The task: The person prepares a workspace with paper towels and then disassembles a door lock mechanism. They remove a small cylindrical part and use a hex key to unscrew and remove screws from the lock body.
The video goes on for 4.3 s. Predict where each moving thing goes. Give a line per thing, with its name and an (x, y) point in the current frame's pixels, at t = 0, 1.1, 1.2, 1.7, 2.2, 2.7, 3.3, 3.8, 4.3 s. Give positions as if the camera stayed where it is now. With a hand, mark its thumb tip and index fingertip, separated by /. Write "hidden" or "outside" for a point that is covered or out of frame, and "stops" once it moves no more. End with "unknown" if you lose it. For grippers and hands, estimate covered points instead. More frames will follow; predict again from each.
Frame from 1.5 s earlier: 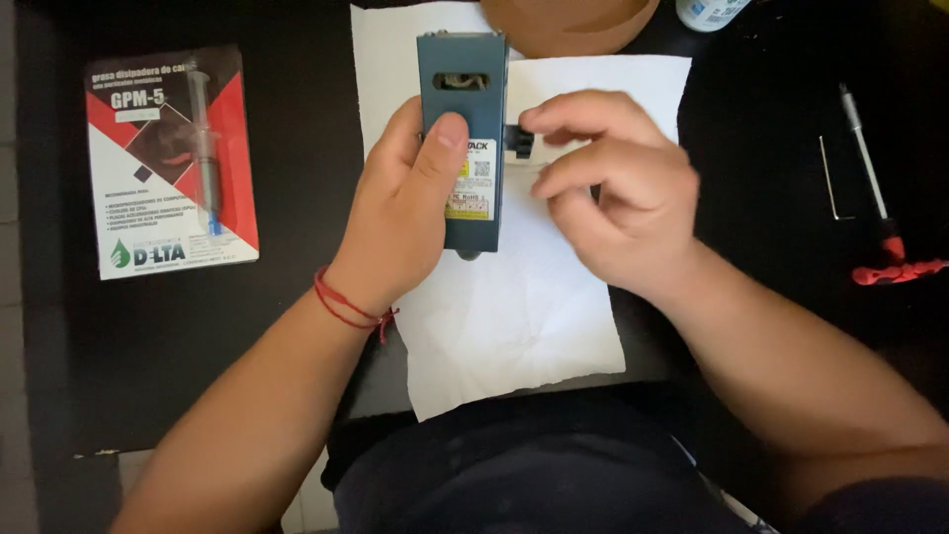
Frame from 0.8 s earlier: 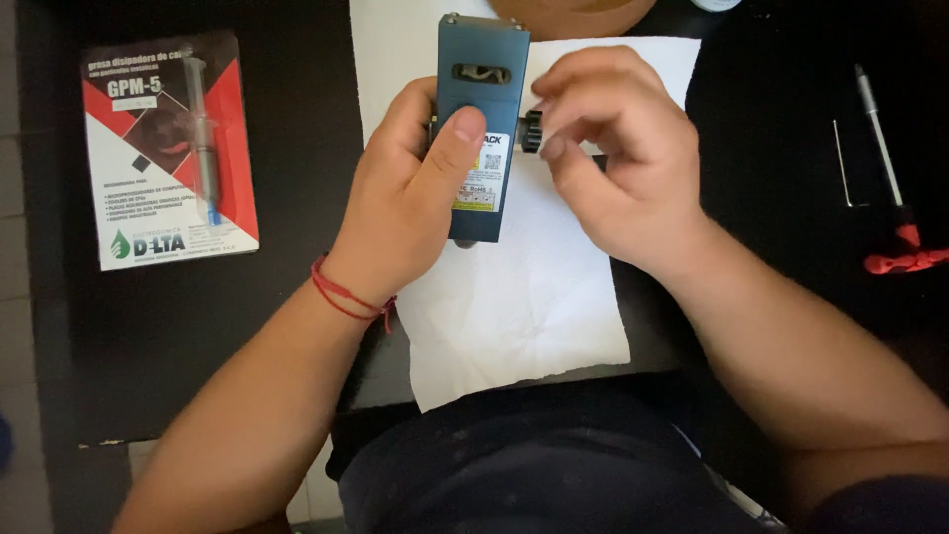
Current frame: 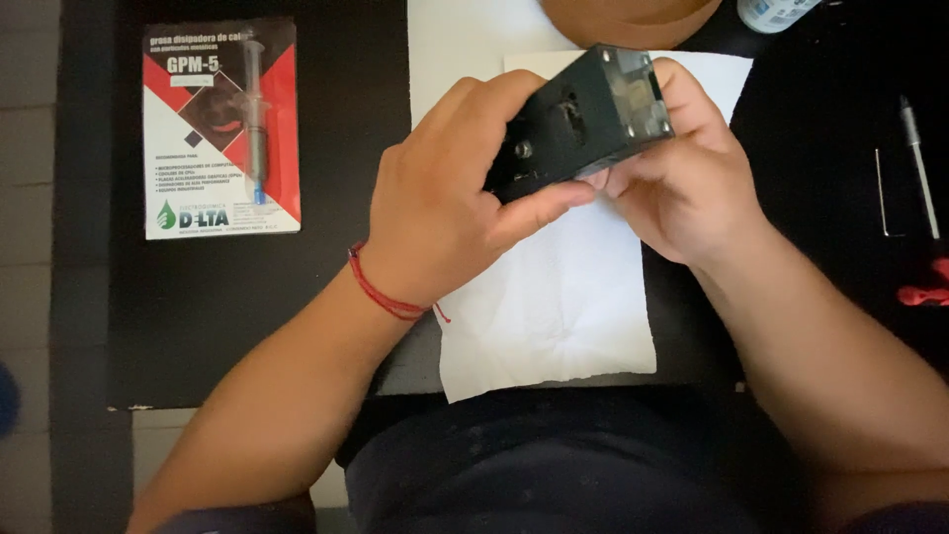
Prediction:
dark teal rectangular lock body with label: (575, 128) (570, 109) (553, 103) (562, 119) (556, 110) (547, 119) (549, 121) (537, 116) (500, 89)
metal pin with black knob: hidden hidden hidden hidden hidden (592, 135) (596, 131) (594, 129) (617, 102)
left hand: (594, 194)/(546, 99) (575, 172)/(543, 86) (565, 154)/(530, 73) (568, 177)/(496, 135) (565, 152)/(496, 112) (544, 126)/(499, 106) (550, 125)/(499, 112) (537, 113)/(490, 105) (500, 77)/(458, 85)
right hand: (617, 186)/(616, 114) (596, 156)/(598, 138) (586, 164)/(620, 131) (603, 137)/(577, 175) (580, 174)/(613, 122) (604, 141)/(598, 128) (591, 138)/(591, 123) (592, 155)/(598, 165) (632, 127)/(643, 135)

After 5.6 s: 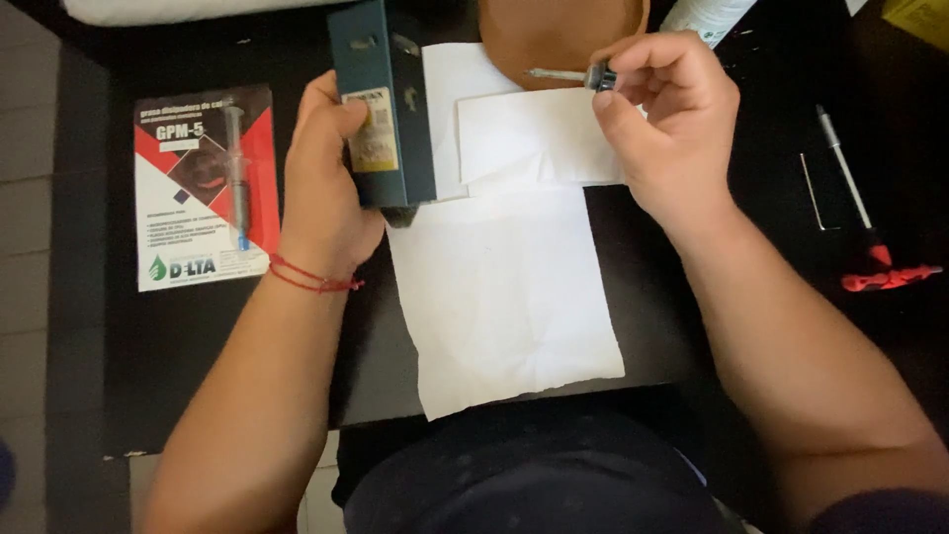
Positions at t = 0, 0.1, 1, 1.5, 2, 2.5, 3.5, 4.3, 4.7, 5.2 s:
dark teal rectangular lock body with label: (381, 107) (370, 102) (441, 146) (469, 153) (511, 157) (438, 239) (496, 250) (513, 223) (520, 212) (524, 206)
metal pin with black knob: (584, 76) (580, 84) (553, 41) stops
small L-shaped hex key: (811, 193) (811, 193) (811, 193) (811, 193) (811, 193) (811, 193) (804, 192) (772, 192) (686, 170) (605, 159)
left hand: (358, 115)/(365, 80) (346, 104)/(356, 78) (404, 141)/(431, 104) (460, 175)/(428, 113) (506, 234)/(467, 119) (523, 272)/(508, 201) (545, 270)/(540, 216) (535, 260)/(527, 190) (538, 257)/(535, 202) (536, 257)/(533, 203)
right hand: (598, 88)/(621, 71) (600, 96)/(611, 78) (578, 45)/(577, 37) (593, 41)/(579, 52) (499, 237)/(517, 155) (488, 284)/(474, 194) (813, 221)/(811, 223) (792, 252)/(759, 230) (688, 143)/(683, 138) (608, 141)/(684, 83)

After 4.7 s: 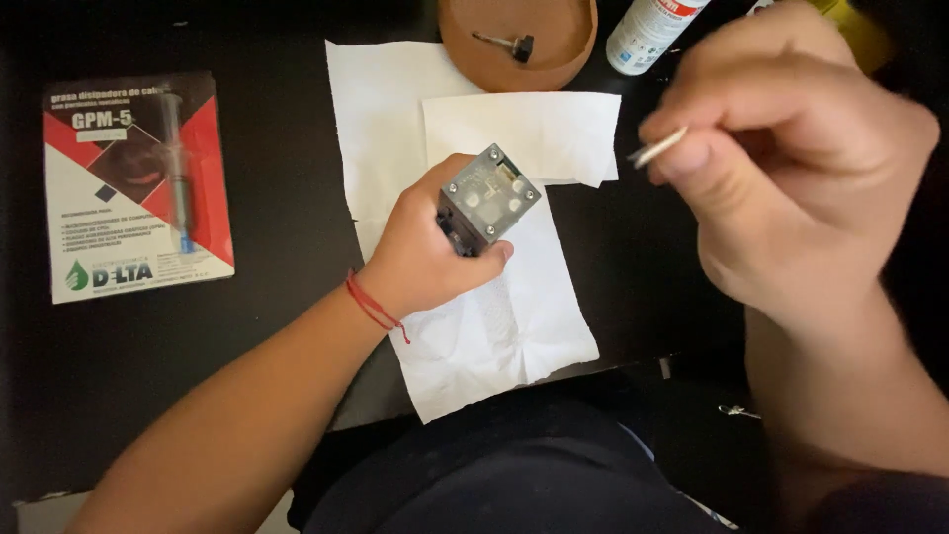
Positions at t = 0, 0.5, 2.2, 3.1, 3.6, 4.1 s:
dark teal rectangular lock body with label: (486, 202) (489, 197) (499, 261) (475, 216) (471, 190) (479, 195)
small L-shaped hex key: (658, 148) (585, 141) hidden (516, 95) (548, 84) (588, 110)
left hand: (505, 246)/(501, 192) (503, 246)/(499, 194) (467, 331)/(471, 294) (472, 287)/(488, 247) (483, 254)/(491, 190) (486, 255)/(477, 207)
right hand: (662, 123)/(653, 121) (585, 125)/(653, 72) unknown

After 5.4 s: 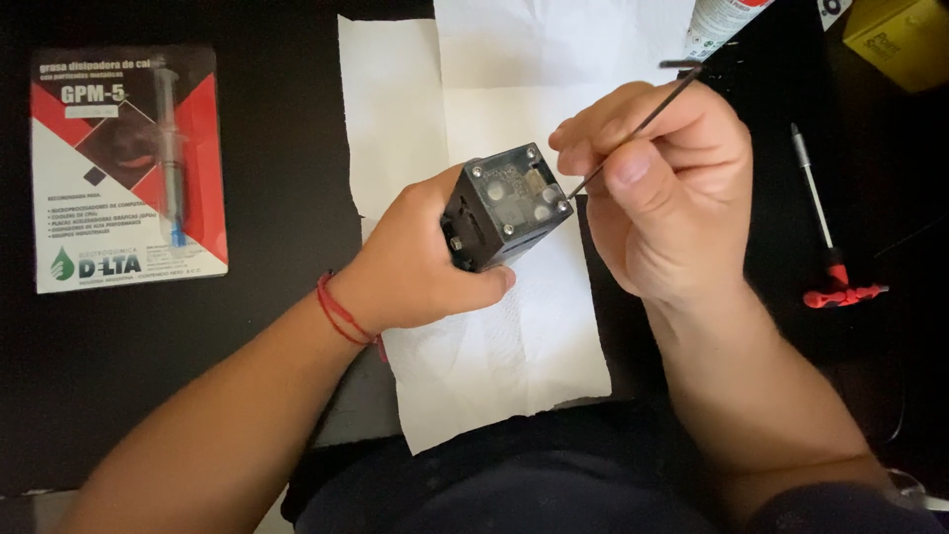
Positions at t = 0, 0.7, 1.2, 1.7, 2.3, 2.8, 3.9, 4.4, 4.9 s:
dark teal rectangular lock body with label: (504, 208) (501, 205) (509, 214) (516, 231) (520, 250) (505, 254) (482, 311) (479, 263) (496, 277)
small L-shaped hex key: (638, 129) (640, 134) (691, 92) (639, 116) (609, 97) (620, 115) (670, 224) (665, 135) (665, 134)
left hand: (506, 274)/(501, 218) (505, 272)/(500, 216) (504, 277)/(511, 224) (508, 288)/(509, 241) (514, 319)/(514, 267) (503, 320)/(536, 250) (436, 343)/(549, 325) (459, 277)/(514, 269) (491, 340)/(522, 260)
right hand: (621, 159)/(613, 144) (586, 173)/(604, 167) (651, 137)/(640, 127) (579, 154)/(603, 145) (581, 145)/(607, 104) (615, 121)/(653, 25) (778, 148)/(678, 172) (748, 78)/(699, 82) (713, 33)/(673, 84)

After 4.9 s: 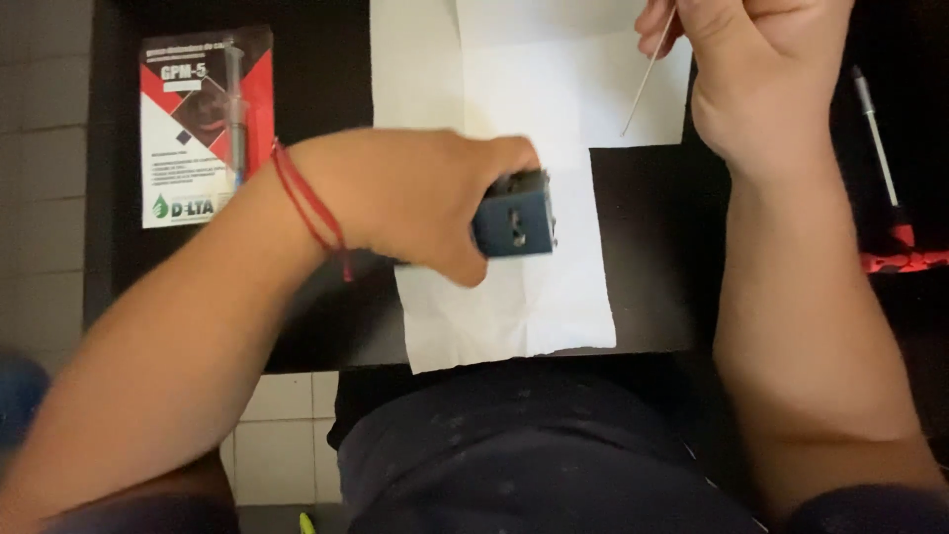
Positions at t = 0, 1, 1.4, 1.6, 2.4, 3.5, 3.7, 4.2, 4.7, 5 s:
dark teal rectangular lock body with label: (482, 212) (478, 184) (483, 192) (482, 193) (474, 193) stops
small L-shaped hex key: (649, 68) (634, 275) (592, 309) (579, 313) (552, 289) (549, 294) (555, 289) (550, 296) (579, 282) (588, 253)
left hand: (467, 263)/(510, 199) (478, 212)/(517, 221) (474, 223)/(537, 226) (474, 223)/(554, 212) (507, 308)/(520, 307) (509, 274)/(524, 296) (529, 286)/(551, 272) (531, 276)/(527, 298) (549, 306)/(507, 320) (538, 269)/(548, 236)
right hand: outside/(659, 16) (654, 285)/(656, 282) (609, 337)/(615, 330) (595, 342)/(600, 340) (569, 323)/(575, 319) (563, 312)/(569, 324) (564, 304)/(580, 324) (564, 303)/(554, 308) (600, 286)/(605, 299) (601, 262)/(613, 283)

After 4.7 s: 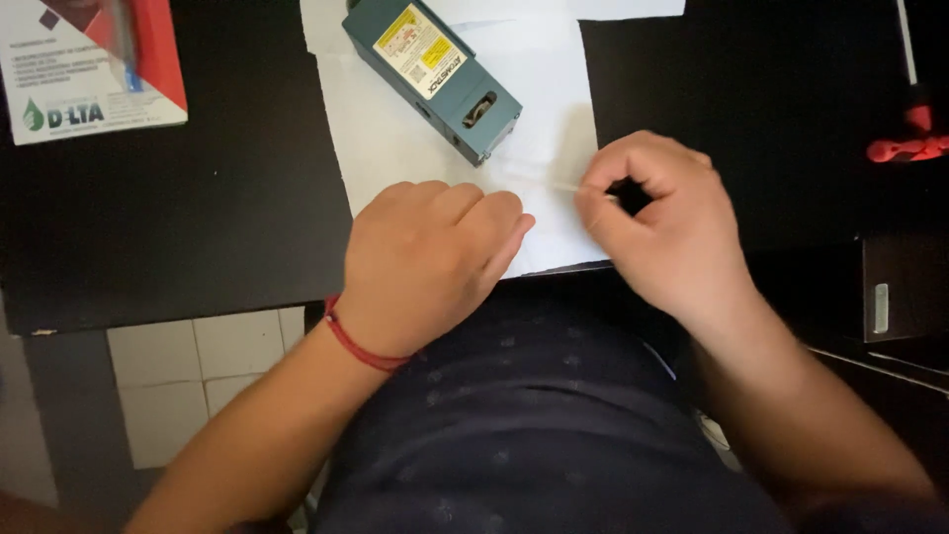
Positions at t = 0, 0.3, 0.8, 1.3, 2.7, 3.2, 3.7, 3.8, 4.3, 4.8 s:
dark teal rectangular lock body with label: (432, 71) (432, 71) (429, 69) (420, 59) stops
small L-shaped hex key: (564, 187) (573, 151) (560, 160) (563, 149) (567, 159) (558, 165) (561, 164) (561, 167) (564, 157) (553, 155)
left hand: (529, 217)/(481, 235) (515, 171)/(527, 124) (541, 141)/(525, 145) (518, 110)/(516, 141) (536, 121)/(522, 147) (525, 123)/(515, 154) (526, 113)/(516, 139) (523, 109)/(516, 140) (515, 104)/(520, 136) (520, 129)/(531, 117)
right hand: (587, 191)/(594, 205) (588, 163)/(602, 186) (575, 173)/(585, 196) (600, 166)/(594, 195) (614, 152)/(582, 217) (572, 202)/(602, 226) (603, 179)/(594, 219) (597, 181)/(603, 218) (609, 157)/(574, 182) (559, 176)/(575, 189)

